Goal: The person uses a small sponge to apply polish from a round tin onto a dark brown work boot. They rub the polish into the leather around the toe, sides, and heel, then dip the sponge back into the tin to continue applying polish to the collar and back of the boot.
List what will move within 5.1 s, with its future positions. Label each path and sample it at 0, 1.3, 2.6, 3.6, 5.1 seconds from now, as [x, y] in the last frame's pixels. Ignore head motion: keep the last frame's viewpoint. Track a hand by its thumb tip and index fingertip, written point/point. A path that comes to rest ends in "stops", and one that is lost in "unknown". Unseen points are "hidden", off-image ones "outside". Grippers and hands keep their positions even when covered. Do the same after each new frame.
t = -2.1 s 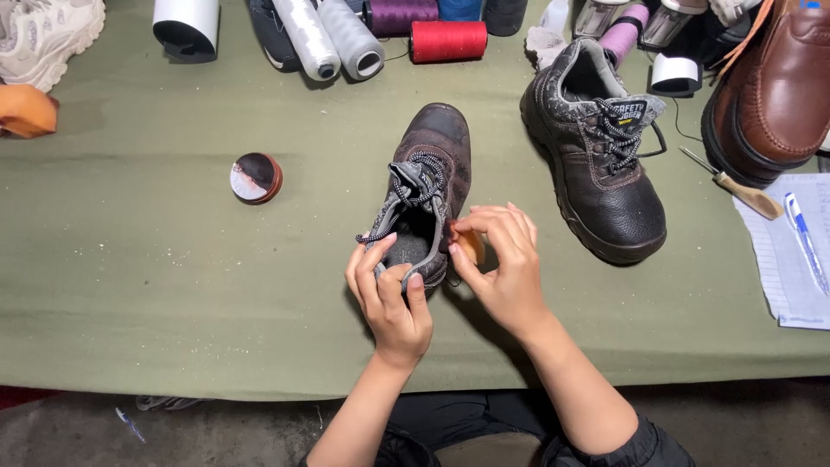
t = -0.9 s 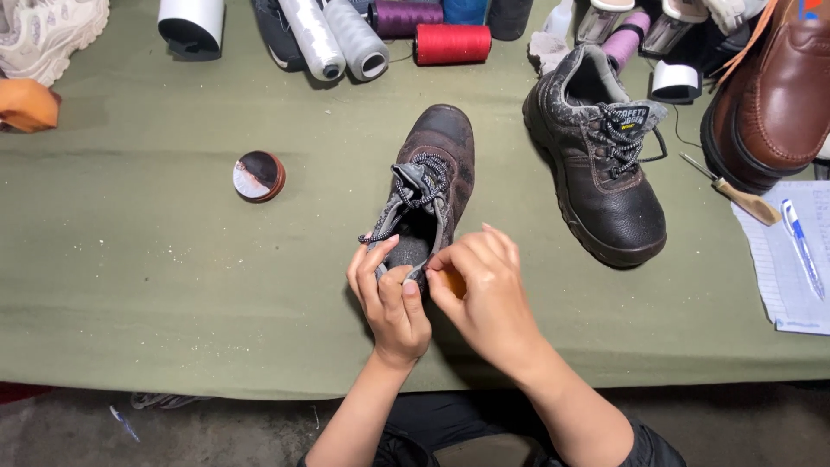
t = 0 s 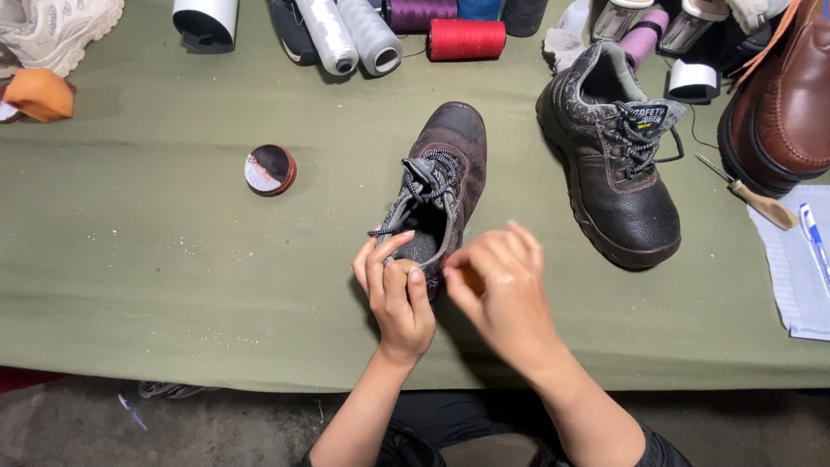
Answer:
small orange sponge with polish-stained end: [466, 276] [474, 252] [474, 219] [484, 234] [476, 210]
right hand: [450, 270]/[452, 269] [470, 244]/[474, 242] [454, 205]/[461, 209] [461, 224]/[470, 223] [457, 197]/[466, 199]

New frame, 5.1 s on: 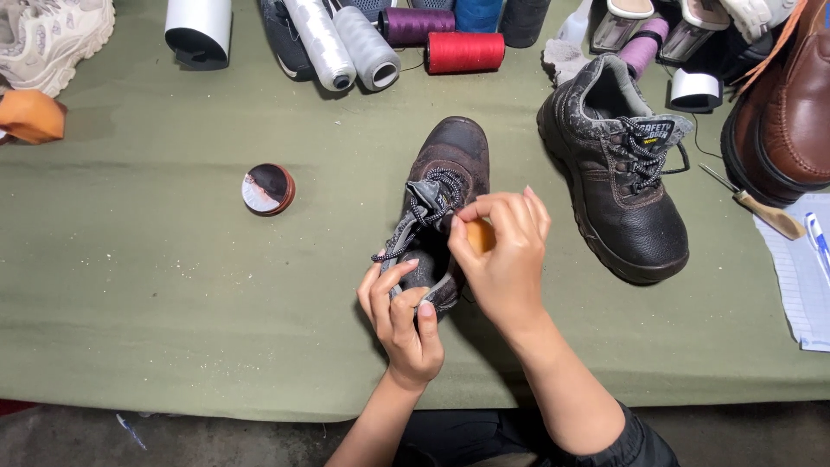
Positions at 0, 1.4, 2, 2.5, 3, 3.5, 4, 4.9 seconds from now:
small orange sponge with polish-stained end: [476, 233] [459, 233] [486, 261] [479, 261] [478, 238] [483, 239] [478, 244] [523, 201]
right hand: [456, 220]/[465, 223] [442, 221]/[451, 222] [482, 235]/[486, 232] [465, 258]/[468, 246] [467, 230]/[470, 221] [463, 234]/[466, 231] [456, 243]/[460, 241] [520, 198]/[524, 196]

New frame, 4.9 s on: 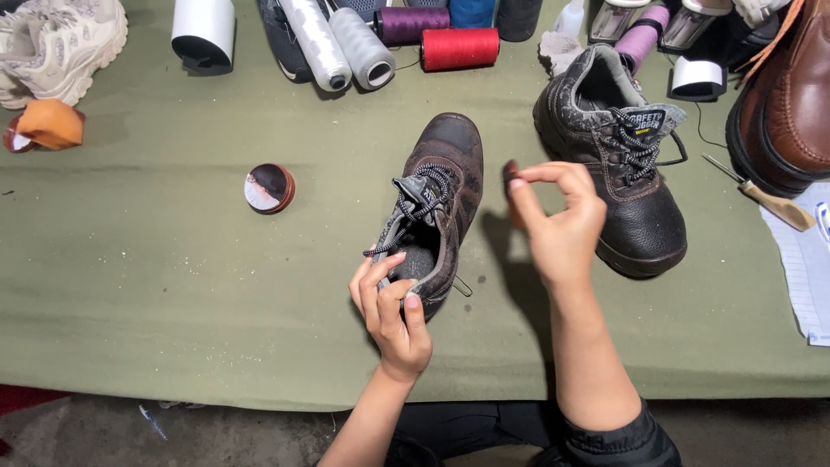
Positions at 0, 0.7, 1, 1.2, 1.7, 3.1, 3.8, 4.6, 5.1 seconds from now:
small orange sponge with polish-stained end: [514, 189] [480, 236] [478, 244] [477, 269] [466, 284] [467, 234] [467, 267] [481, 303] [581, 279]
left hand: [408, 295]/[417, 287] [409, 296]/[417, 285] [410, 297]/[415, 286] [408, 296]/[416, 286] [393, 321]/[417, 287] [401, 326]/[417, 287] [401, 322]/[418, 285] [395, 322]/[418, 287] [439, 303]/[360, 266]
right hand: [511, 187]/[514, 184] [465, 241]/[464, 236] [464, 246]/[461, 240] [461, 268]/[460, 264] [448, 275]/[447, 273] [457, 229]/[460, 224] [458, 257]/[463, 251] [477, 283]/[478, 279] [612, 262]/[593, 253]

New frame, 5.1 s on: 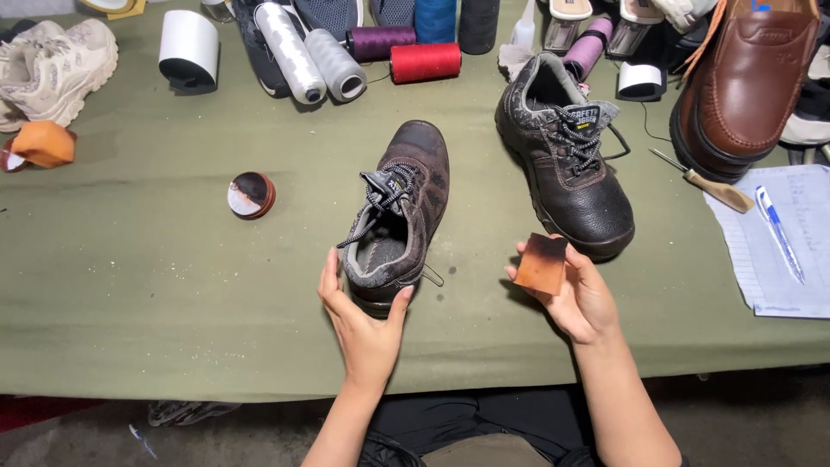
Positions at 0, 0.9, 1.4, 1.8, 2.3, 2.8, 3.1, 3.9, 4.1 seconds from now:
dark brown work boot: [398, 217] [367, 207] [359, 208] [399, 229] [453, 245] [443, 250] stops
small orange sponge with polish-stained end: [541, 265] [524, 223] [462, 147] [556, 238] [546, 379] [552, 371] [529, 373] [521, 372] [522, 373]
left hand: [407, 289]/[331, 257] [359, 256]/[320, 232] [334, 256]/[309, 233] [320, 280]/[321, 209] [384, 184]/[428, 156] [459, 227]/[440, 204] [434, 223]/[414, 218] [430, 218]/[424, 184] [429, 215]/[421, 208]
right hand: [566, 247]/[550, 240] [531, 205]/[499, 193] [456, 117]/[438, 127] [554, 214]/[529, 210] [542, 377]/[513, 354] [544, 366]/[520, 357] [515, 382]/[498, 362] [505, 381]/[492, 364] [507, 380]/[493, 365]

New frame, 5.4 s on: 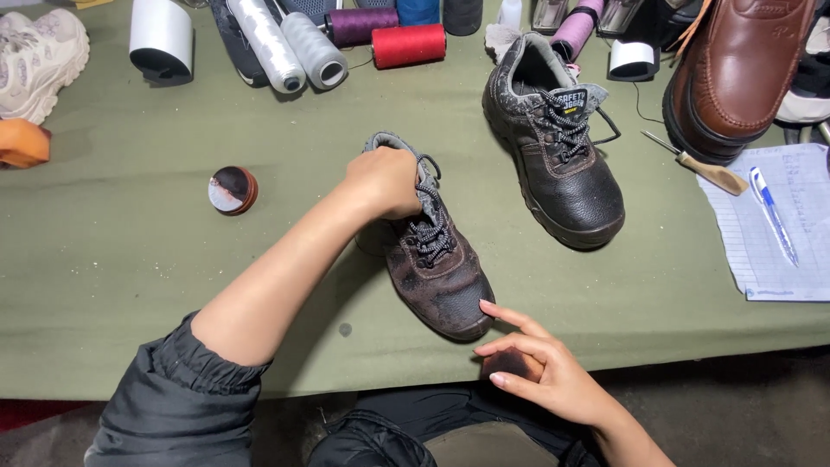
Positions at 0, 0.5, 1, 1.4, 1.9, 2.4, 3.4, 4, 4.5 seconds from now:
small orange sponge with polish-stained end: [506, 367] [505, 369] [533, 363] [537, 339] [541, 325] [542, 326] [550, 325] [575, 320] [606, 309]
left hand: [411, 200]/[402, 194] [413, 177]/[405, 184] [441, 225]/[403, 217] [438, 178]/[426, 166] [450, 300]/[430, 257] [424, 205]/[408, 196] [380, 150]/[361, 139] [507, 347]/[500, 319] [296, 270]/[283, 239]
right hand: [493, 377]/[477, 360] [491, 381]/[476, 362] [536, 357]/[500, 345] [558, 312]/[507, 307] [568, 300]/[518, 282] [566, 301]/[515, 281] [581, 288]/[522, 282] [619, 283]/[549, 274] [634, 284]/[576, 255]

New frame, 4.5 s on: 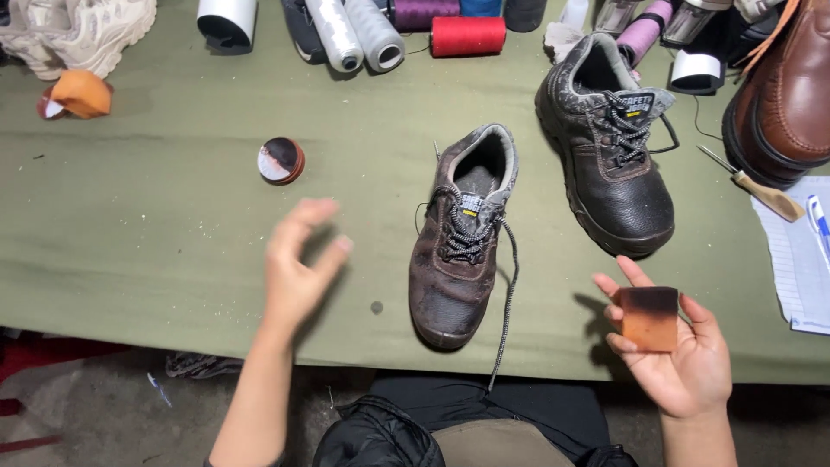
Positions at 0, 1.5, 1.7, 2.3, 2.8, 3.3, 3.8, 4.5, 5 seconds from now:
small orange sponge with polish-stained end: [648, 319] [490, 268] [489, 271] [479, 271] [475, 272] [541, 276] [597, 279] [587, 299] [580, 284]
round shoe polish tin: [280, 161] [439, 269] [440, 273] [452, 286] [449, 287] [453, 289] [307, 179] [283, 185] [283, 185]
left hand: [343, 242]/[334, 211] [446, 300]/[445, 223] [438, 302]/[447, 229] [438, 294]/[467, 248] [449, 282]/[464, 245] [445, 296]/[468, 246] [329, 205]/[278, 154] [459, 226]/[430, 164] [483, 352]/[400, 277]
right hand: [684, 296]/[621, 262] [471, 288]/[486, 242] [471, 287]/[484, 245] [476, 290]/[479, 285] [467, 292]/[473, 291] [478, 293]/[476, 285] [592, 271]/[600, 260] [584, 289]/[591, 281] [582, 276]/[585, 270]

